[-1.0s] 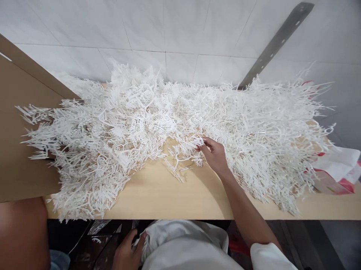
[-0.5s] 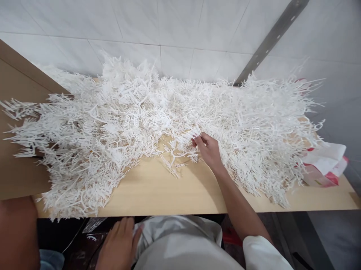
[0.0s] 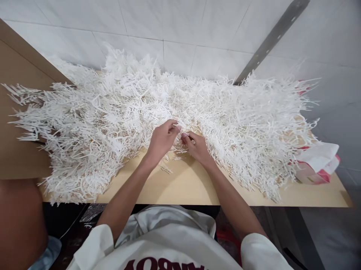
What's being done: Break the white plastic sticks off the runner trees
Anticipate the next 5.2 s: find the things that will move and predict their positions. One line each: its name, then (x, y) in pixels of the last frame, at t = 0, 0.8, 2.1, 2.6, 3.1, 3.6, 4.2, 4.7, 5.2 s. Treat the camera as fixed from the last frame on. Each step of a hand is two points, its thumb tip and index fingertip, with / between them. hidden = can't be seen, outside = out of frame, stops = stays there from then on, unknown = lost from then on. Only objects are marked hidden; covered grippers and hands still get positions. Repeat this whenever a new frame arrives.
white plastic runner tree with sticks: (180, 132) (180, 138) (180, 140) (180, 135) (180, 139) (176, 132) (179, 137) (180, 134) (179, 121)
left hand: (181, 128)/(179, 123) (177, 133)/(178, 135) (178, 135)/(179, 135) (183, 134)/(181, 133) (180, 138)/(181, 138) (176, 130)/(176, 130) (178, 135)/(181, 134) (179, 132)/(180, 133) (177, 120)/(179, 119)
right hand: (182, 135)/(183, 143) (187, 137)/(187, 144) (181, 141)/(186, 146) (186, 132)/(184, 130) (185, 138)/(188, 144) (187, 132)/(184, 130) (182, 134)/(183, 137) (183, 135)/(185, 139) (185, 117)/(184, 114)

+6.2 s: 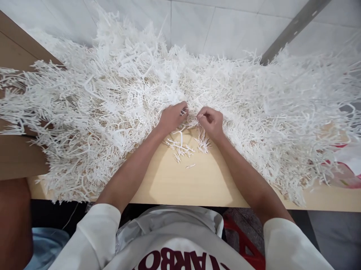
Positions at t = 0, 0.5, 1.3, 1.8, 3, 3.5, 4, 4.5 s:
right hand: (198, 115)/(198, 119) (189, 109)/(190, 115) (206, 100)/(202, 100) (187, 113)/(188, 110) (189, 110)/(189, 113) (194, 115)/(197, 119) (193, 111)/(192, 109) (192, 113)/(194, 119)

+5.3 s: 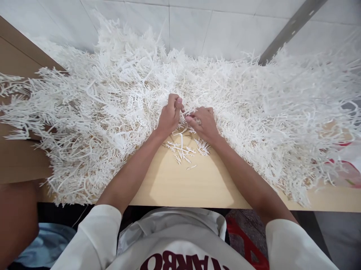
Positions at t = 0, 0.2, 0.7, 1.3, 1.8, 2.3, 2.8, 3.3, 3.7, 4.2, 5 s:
white plastic runner tree with sticks: (184, 114) (185, 116) (191, 112) (189, 112) (188, 115) (190, 116) (188, 113) (189, 113) (189, 114) (188, 113) (186, 110)
left hand: (181, 100)/(183, 99) (185, 104)/(184, 103) (193, 113)/(189, 106) (193, 112)/(191, 106) (191, 112)/(193, 111) (194, 114)/(191, 114) (190, 110)/(190, 107) (193, 112)/(190, 110) (189, 110)/(184, 111) (184, 109)/(190, 107) (187, 107)/(187, 105)
right hand: (186, 118)/(186, 118) (184, 118)/(186, 119) (202, 103)/(202, 113) (193, 109)/(192, 111) (194, 107)/(193, 112) (196, 116)/(200, 122) (192, 110)/(191, 107) (196, 108)/(195, 111) (192, 115)/(194, 118) (191, 108)/(190, 107) (192, 114)/(193, 119)

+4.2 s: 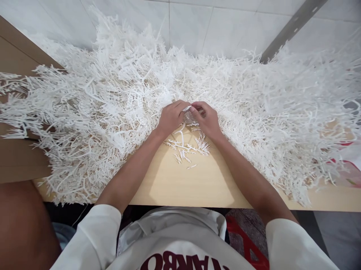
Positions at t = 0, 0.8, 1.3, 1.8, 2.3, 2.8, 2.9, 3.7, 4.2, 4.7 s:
left hand: (184, 108)/(190, 106) (187, 106)/(187, 104) (188, 107)/(189, 108) (186, 104)/(183, 108) (190, 110)/(189, 110) (190, 108)/(189, 107) (190, 110)/(190, 108) (188, 104)/(189, 105) (193, 110)/(192, 110) (184, 101)/(186, 100)
right hand: (191, 107)/(190, 105) (192, 113)/(193, 118) (189, 110)/(188, 112) (195, 114)/(193, 118) (195, 107)/(193, 109) (194, 106)/(194, 101) (193, 107)/(191, 107) (202, 104)/(200, 96) (197, 105)/(193, 110) (204, 103)/(201, 104)

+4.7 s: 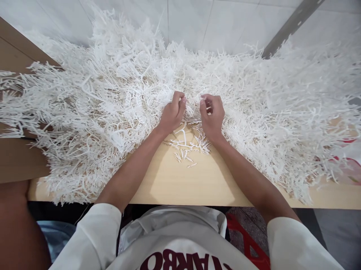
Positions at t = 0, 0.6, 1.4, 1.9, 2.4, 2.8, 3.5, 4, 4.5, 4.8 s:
left hand: (183, 98)/(186, 97) (190, 101)/(191, 95) (191, 104)/(188, 109) (192, 107)/(189, 109) (191, 106)/(189, 106) (191, 107)/(189, 107) (193, 107)/(191, 107) (181, 94)/(184, 96) (191, 103)/(191, 105) (191, 102)/(190, 105)
right hand: (204, 100)/(201, 101) (195, 104)/(191, 102) (202, 105)/(196, 101) (196, 102)/(197, 113) (193, 104)/(192, 103) (193, 102)/(193, 110) (197, 102)/(196, 111) (200, 103)/(195, 106) (192, 104)/(192, 111) (194, 106)/(194, 113)

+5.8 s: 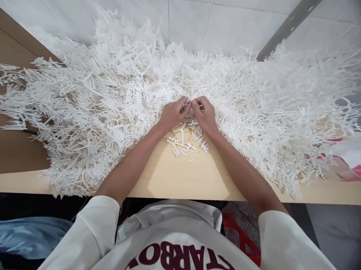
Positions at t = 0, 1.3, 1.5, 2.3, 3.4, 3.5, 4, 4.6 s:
white plastic runner tree with sticks: (188, 106) (185, 104) (186, 105) (183, 104) (182, 107) (182, 107) (181, 109) (181, 110)
left hand: (190, 104)/(188, 106) (189, 99)/(187, 105) (190, 101)/(185, 108) (187, 96)/(185, 102) (186, 94)/(182, 105) (185, 94)/(181, 105) (185, 95)/(181, 106) (180, 90)/(180, 102)
right hand: (192, 99)/(192, 105) (186, 105)/(185, 106) (187, 106)/(190, 112) (184, 107)/(185, 108) (181, 111)/(182, 114) (181, 112)/(182, 111) (180, 113)/(183, 118) (182, 116)/(188, 124)

